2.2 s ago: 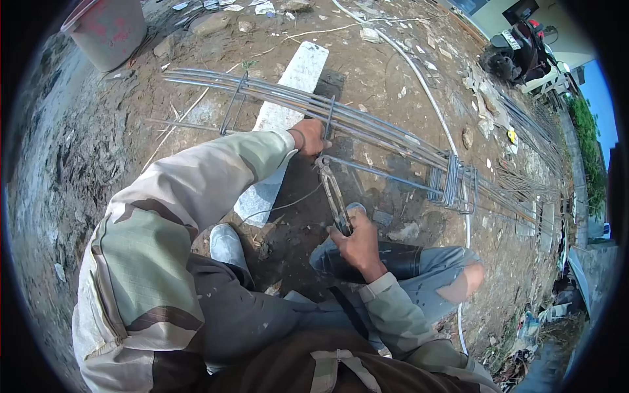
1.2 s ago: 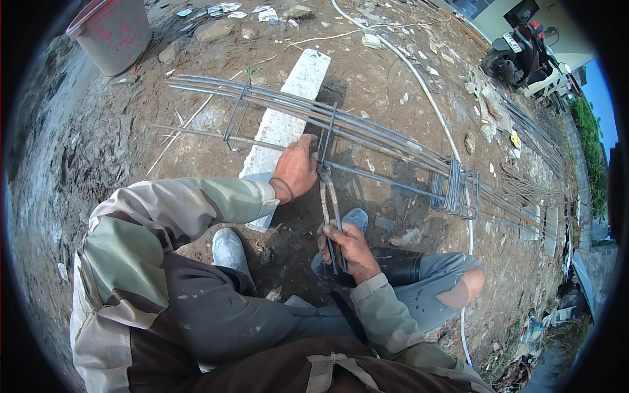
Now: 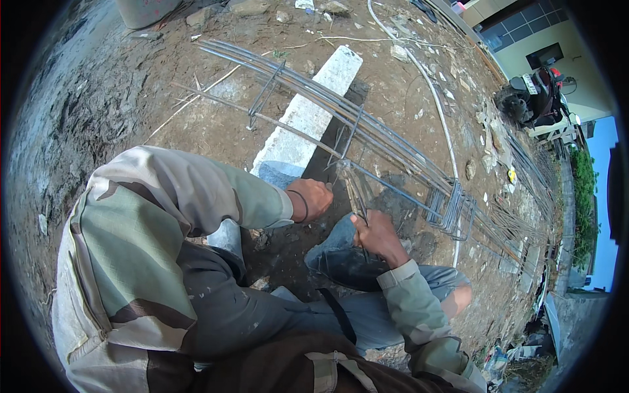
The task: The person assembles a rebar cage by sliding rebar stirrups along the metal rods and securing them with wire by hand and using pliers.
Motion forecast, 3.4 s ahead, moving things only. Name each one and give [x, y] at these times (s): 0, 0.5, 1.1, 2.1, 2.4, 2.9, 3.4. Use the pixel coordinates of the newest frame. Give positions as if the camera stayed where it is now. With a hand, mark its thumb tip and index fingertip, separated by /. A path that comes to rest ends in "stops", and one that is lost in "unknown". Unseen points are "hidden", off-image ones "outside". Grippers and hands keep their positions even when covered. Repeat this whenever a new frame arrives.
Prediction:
metal pliers: [356, 201] [345, 206] [342, 213] [346, 207] [340, 213] [335, 221] [318, 227]
thin tie wire: [333, 181] [331, 168] hidden hidden hidden [320, 192] [341, 192]
left hand: [320, 204]/[318, 195] [355, 181]/[348, 193] [357, 185]/[352, 187] [341, 182]/[341, 196] [340, 170]/[341, 183] [328, 192]/[327, 201] [357, 164]/[357, 179]
right hand: [353, 219]/[364, 225] [343, 213]/[341, 228] [346, 215]/[333, 231] [342, 222]/[341, 228] [351, 215]/[329, 234] [329, 238]/[321, 244] [337, 212]/[336, 206]

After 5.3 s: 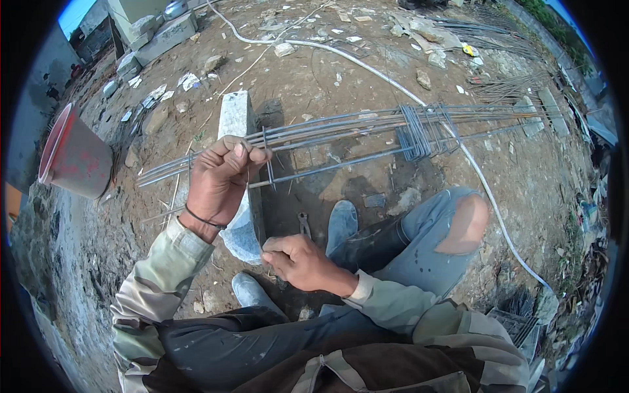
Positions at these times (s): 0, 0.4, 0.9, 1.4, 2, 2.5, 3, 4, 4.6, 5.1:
thin tie wire: [252, 204] [273, 144] [235, 206] [252, 223] [315, 154] [340, 147] [326, 181] [350, 177] [354, 167] [347, 171]
rectangular rebar stirrup: hidden hidden [403, 131] [315, 142] [341, 134] stops
left hand: [238, 148]/[246, 153] [179, 59]/[199, 47] [224, 152]/[226, 157] [244, 180]/[245, 184] [305, 124]/[305, 129] [320, 124]/[324, 129] [303, 152]/[297, 151] [352, 168]/[341, 170] [348, 170]/[341, 170] [351, 160]/[342, 170]
right hand: [263, 246]/[264, 256] [379, 182]/[376, 203] [410, 143]/[414, 142] [329, 159]/[338, 157] [336, 153]/[332, 163] [355, 158]/[348, 165] [357, 217]/[355, 218] [353, 180]/[350, 182] [356, 163]/[355, 162] [359, 168]/[355, 167]

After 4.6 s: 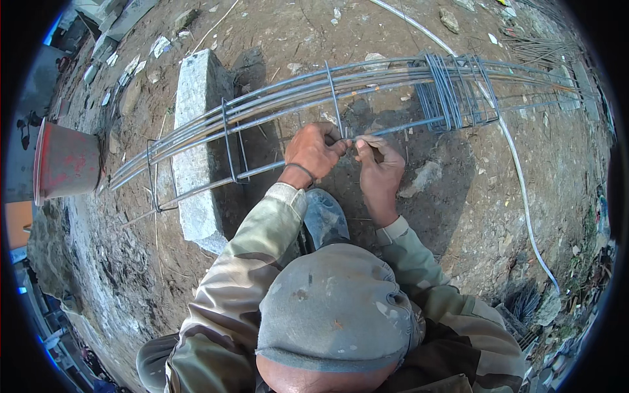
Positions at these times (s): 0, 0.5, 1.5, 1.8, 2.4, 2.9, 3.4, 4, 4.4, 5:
metal pliers: [304, 242] [304, 242] hidden hidden hidden hidden hidden hidden hidden [300, 220]
left hand: [345, 146]/[336, 145] [348, 133]/[337, 145] [347, 131]/[341, 142] [348, 129]/[341, 140] [352, 129]/[346, 138] [353, 127]/[344, 136] [356, 129]/[344, 139] [361, 129]/[349, 138] [356, 128]/[345, 139] [289, 183]/[288, 184]
right hand: [355, 140]/[354, 138] [359, 146]/[355, 142] [365, 129]/[354, 130] [355, 123]/[346, 127] [360, 149]/[357, 143] [357, 154]/[356, 148] [360, 141]/[354, 150] [305, 226]/[297, 222] [302, 245]/[299, 243] [315, 218]/[308, 212]

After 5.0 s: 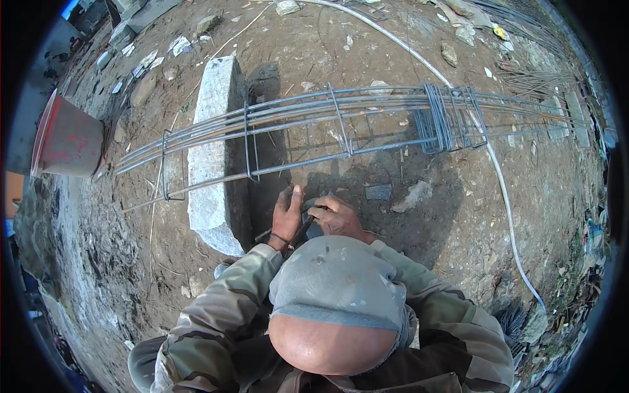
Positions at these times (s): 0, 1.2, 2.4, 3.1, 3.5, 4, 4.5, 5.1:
metal pliers: [303, 222] [302, 196] [363, 195] [361, 194] [373, 193] [366, 190] [367, 192] [379, 186]
left hand: [294, 188]/[292, 191] [295, 170]/[298, 174] [356, 145]/[348, 149] [353, 147]/[344, 153] [354, 145]/[346, 151] stops
right hand: [316, 222]/[311, 215] [313, 224]/[318, 222] [369, 221]/[363, 220] [362, 234]/[362, 231] [384, 224]/[397, 219] [375, 233]/[369, 226] [392, 219]/[397, 206] [398, 212]/[410, 198]

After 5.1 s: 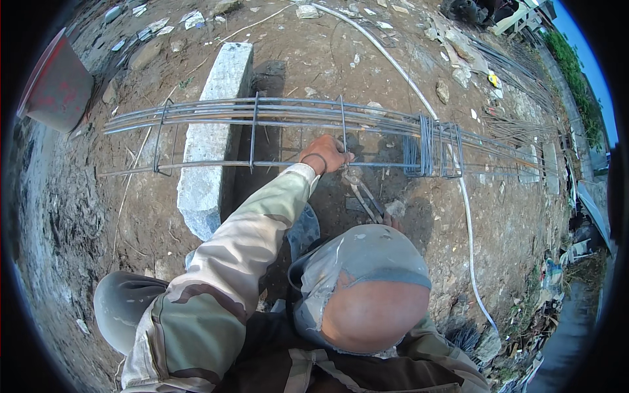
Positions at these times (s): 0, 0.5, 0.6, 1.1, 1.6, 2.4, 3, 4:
metal pliers: [365, 197] [351, 199] [352, 199] [350, 198] [382, 203] [415, 235] [416, 229] [416, 229]
thin tie wire: hidden hidden hidden hidden hidden hidden [320, 167] [276, 184]
bunch of rebar stirrups: [429, 147] [429, 147] [429, 147] [429, 147] [429, 147] [429, 147] [427, 147] [492, 159]
left hand: [352, 158]/[341, 157] [349, 158]/[339, 156] [350, 158]/[341, 158] [342, 147]/[329, 146] [367, 198]/[376, 189] [374, 170]/[374, 172] [320, 165]/[327, 173] [276, 181]/[284, 184]
right hand: [374, 225]/[386, 214] [363, 228]/[366, 227] [363, 229]/[367, 228] [366, 236]/[360, 238] [374, 239]/[369, 242] [397, 250]/[397, 249] [424, 150]/[429, 132] [417, 173]/[424, 165]

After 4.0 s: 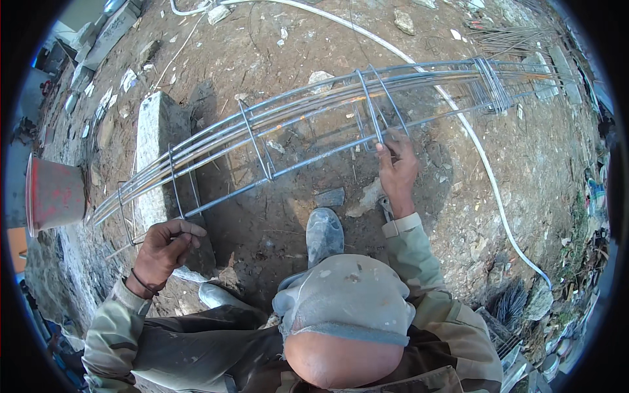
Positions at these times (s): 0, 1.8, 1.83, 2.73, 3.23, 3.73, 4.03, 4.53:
thin tie wire: [192, 241] [180, 267] [179, 267] [326, 177] [357, 171] [368, 150] [355, 169] [357, 166]
rectangular rebar stirrup: [370, 108] [358, 110] [358, 110] [358, 110] [358, 103] [355, 100] stops
rectangular rebar stirrup: [389, 101] [380, 95] [381, 95] [461, 90] stops
left hand: [190, 238]/[201, 236] [177, 264]/[188, 263] [176, 264]/[187, 263] [327, 164]/[334, 155] [372, 131]/[363, 131] [378, 127]/[369, 131] [375, 130]/[361, 134] [371, 129]/[352, 136]
right hand: [381, 144]/[390, 130] [382, 111]/[389, 99] [382, 112]/[390, 100] [325, 188]/[317, 187] [377, 171]/[378, 169] [384, 152]/[380, 148] [370, 193]/[366, 191] [369, 145]/[362, 147]

